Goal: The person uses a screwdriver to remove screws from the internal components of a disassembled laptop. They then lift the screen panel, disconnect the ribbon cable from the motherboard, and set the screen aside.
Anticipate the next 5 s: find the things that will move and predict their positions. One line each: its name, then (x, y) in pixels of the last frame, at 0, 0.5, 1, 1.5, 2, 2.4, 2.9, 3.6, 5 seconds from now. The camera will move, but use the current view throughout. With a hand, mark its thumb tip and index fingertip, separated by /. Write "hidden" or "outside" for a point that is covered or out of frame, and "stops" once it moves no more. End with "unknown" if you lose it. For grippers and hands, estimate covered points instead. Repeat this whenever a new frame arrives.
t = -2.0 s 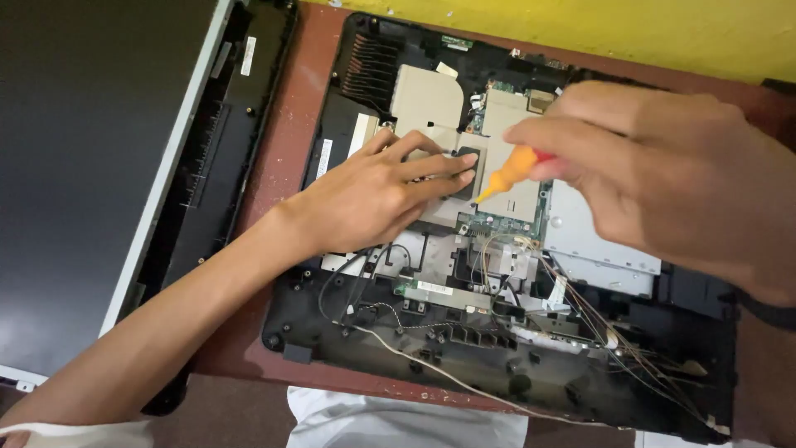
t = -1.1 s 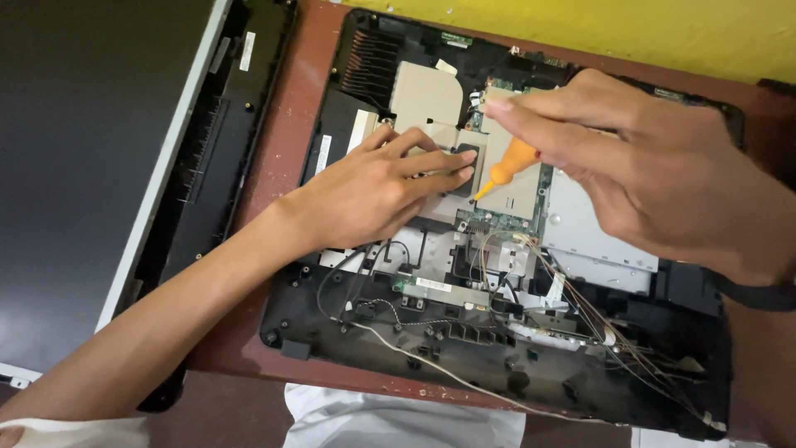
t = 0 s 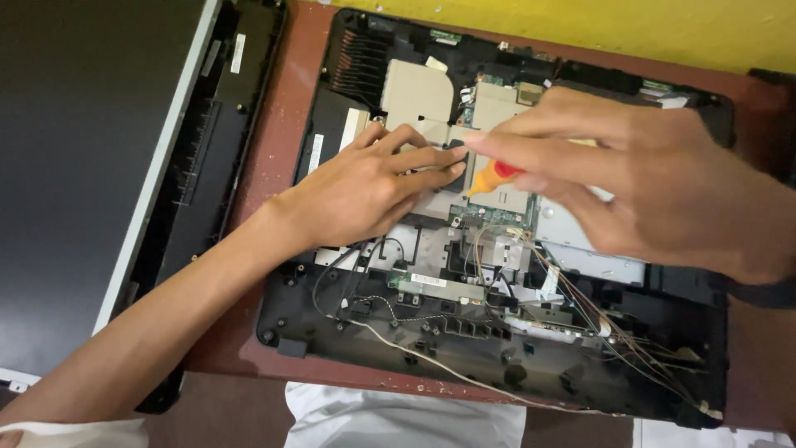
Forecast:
orange screwdriver with red cap: (490, 178) (525, 159) (493, 158) (493, 150) (495, 147) (510, 143) (480, 156) (468, 147) (460, 155)
right hand: (521, 177)/(469, 148) (477, 190)/(619, 159) (498, 149)/(488, 107) (485, 175)/(523, 120) (489, 161)/(505, 125) (517, 146)/(517, 109) (496, 153)/(483, 134) (468, 148)/(467, 115) (507, 134)/(501, 135)

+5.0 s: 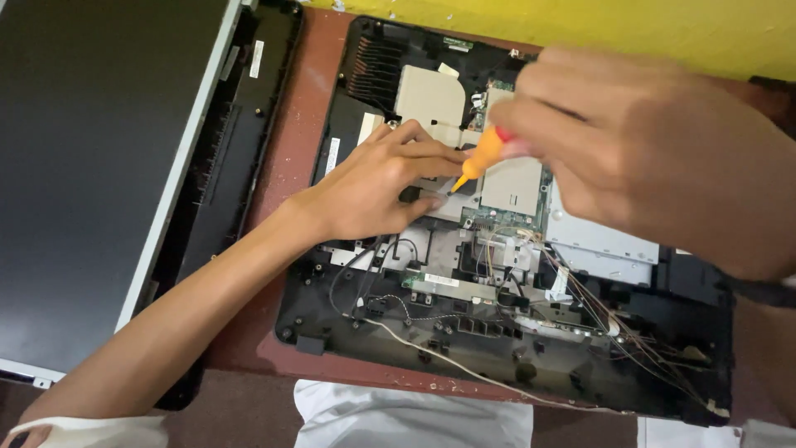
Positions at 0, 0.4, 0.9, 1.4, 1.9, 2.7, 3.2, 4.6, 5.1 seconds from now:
orange screwdriver with red cap: (484, 153) (457, 144) (488, 153) (486, 149) (477, 161) (481, 144) (487, 161) (516, 146) (472, 153)
left hand: (440, 207)/(470, 167) (442, 203)/(440, 188) (437, 205)/(471, 162) (444, 203)/(470, 171) (435, 206)/(462, 175) (441, 203)/(464, 173) (437, 203)/(465, 173) (437, 203)/(471, 165) (438, 205)/(460, 173)
right hand: (530, 133)/(524, 134) (413, 155)/(465, 114) (568, 134)/(491, 117) (448, 152)/(508, 110) (568, 144)/(465, 116) (490, 145)/(462, 69) (435, 195)/(558, 159) (505, 147)/(549, 115) (537, 127)/(484, 102)

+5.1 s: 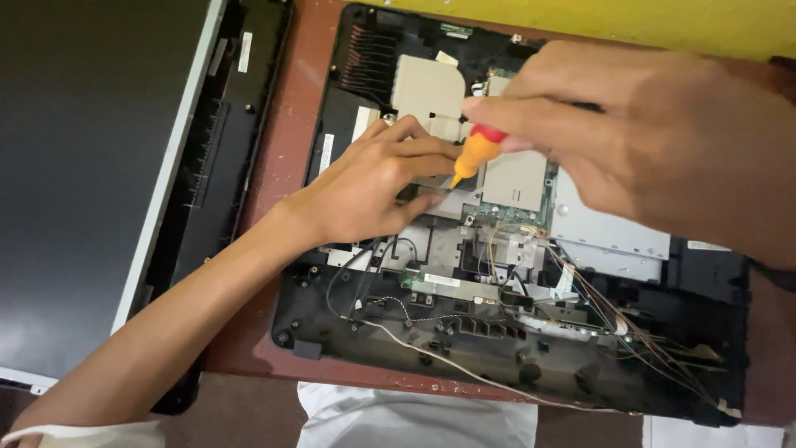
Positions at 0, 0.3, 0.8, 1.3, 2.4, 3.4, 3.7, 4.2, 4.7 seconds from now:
orange screwdriver with red cap: (474, 153) (474, 155) (472, 164) (640, 49) (540, 90) (545, 122) (546, 113) (510, 86) (525, 85)
left hand: (439, 205)/(462, 170) (438, 203)/(463, 170) (435, 200)/(469, 161) (437, 202)/(471, 145) (415, 206)/(466, 167) (408, 213)/(464, 165) (410, 216)/(465, 165) (427, 195)/(460, 159) (430, 190)/(445, 140)
right hand: (545, 124)/(487, 98) (547, 128)/(493, 107) (456, 177)/(534, 151) (652, 47)/(642, 25) (543, 101)/(519, 84) (563, 149)/(537, 105) (560, 139)/(540, 92) (534, 68)/(505, 26) (504, 31)/(648, 64)

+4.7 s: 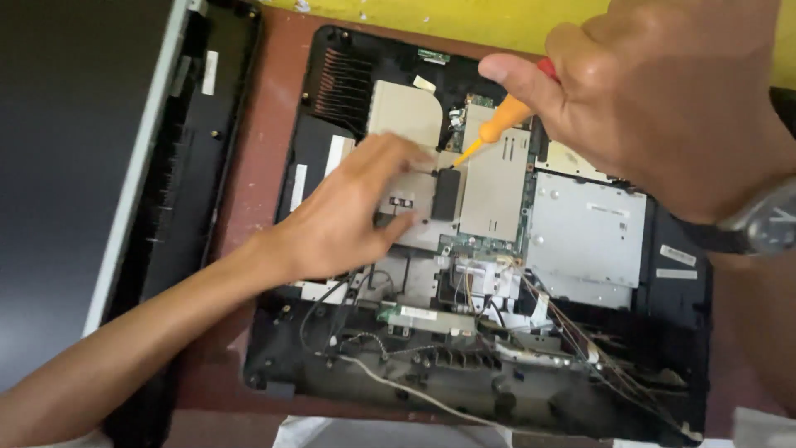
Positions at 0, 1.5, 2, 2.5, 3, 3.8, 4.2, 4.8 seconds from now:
left hand: (413, 216)/(428, 169) (532, 166)/(518, 98) (520, 151)/(496, 131) (513, 154)/(510, 133) (507, 153)/(493, 131) (519, 156)/(509, 127) (515, 156)/(508, 121) (520, 165)/(494, 124)
right hand: (486, 60)/(623, 102) (501, 98)/(563, 90) (496, 117)/(497, 102) (460, 146)/(560, 94) (468, 81)/(557, 95) (464, 149)/(553, 102) (489, 92)/(582, 100) (514, 96)/(514, 91)

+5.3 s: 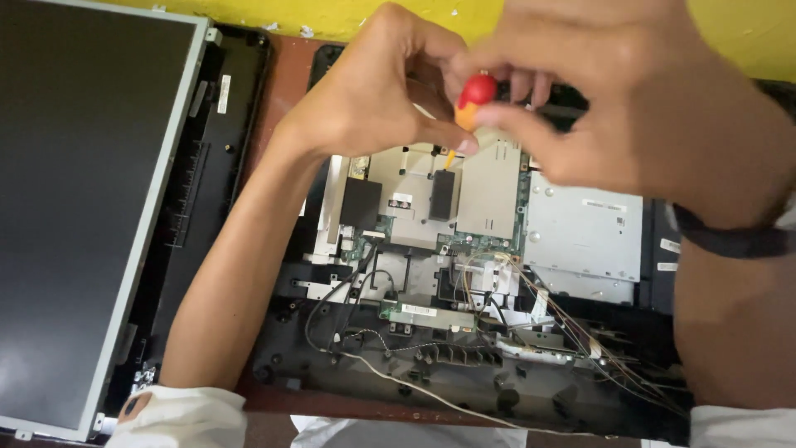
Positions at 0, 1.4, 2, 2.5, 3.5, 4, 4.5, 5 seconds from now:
orange screwdriver with red cap: (468, 112) (478, 107) (476, 110) (477, 108) (758, 208) (706, 213) (702, 210) (699, 214)
LCD screen panel with metal frame: (67, 212) (67, 212) (67, 212) (67, 212) (67, 212) (67, 212) (51, 206) (45, 206)
left hand: (485, 154)/(466, 117) (489, 154)/(464, 132) (488, 153)/(478, 131) (485, 151)/(473, 132) (481, 40)/(466, 57) outside outside outside
right hand: (467, 105)/(471, 88) (448, 130)/(535, 77) (504, 94)/(521, 96) (503, 86)/(531, 89) (749, 227)/(778, 239) (712, 233)/(723, 237) (707, 231)/(706, 235) (700, 238)/(697, 242)

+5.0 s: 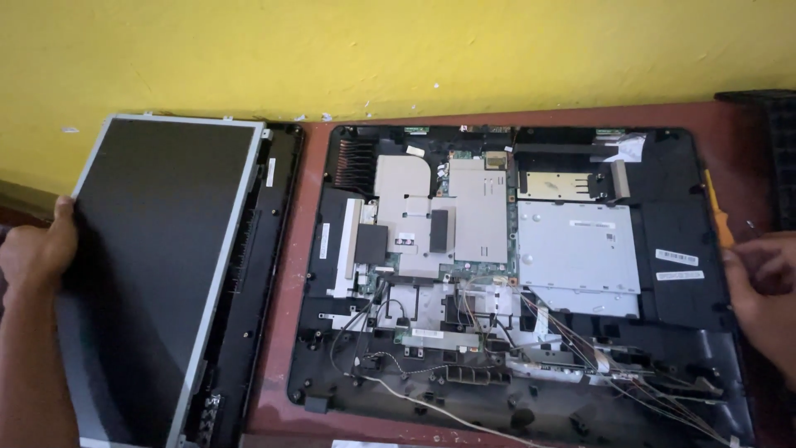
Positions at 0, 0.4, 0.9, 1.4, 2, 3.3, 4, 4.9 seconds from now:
LCD screen panel with metal frame: (147, 268) (138, 255) (203, 255) (416, 257) (481, 344) (523, 110) (489, 215) (482, 216)
left hand: (73, 185)/(35, 239) (40, 149)/(45, 153) unknown
right hand: (728, 249)/(727, 254) (729, 246)/(735, 246) (777, 225)/outside (656, 329)/(674, 374) outside outside (668, 143)/(686, 125) (657, 159)/(665, 138)

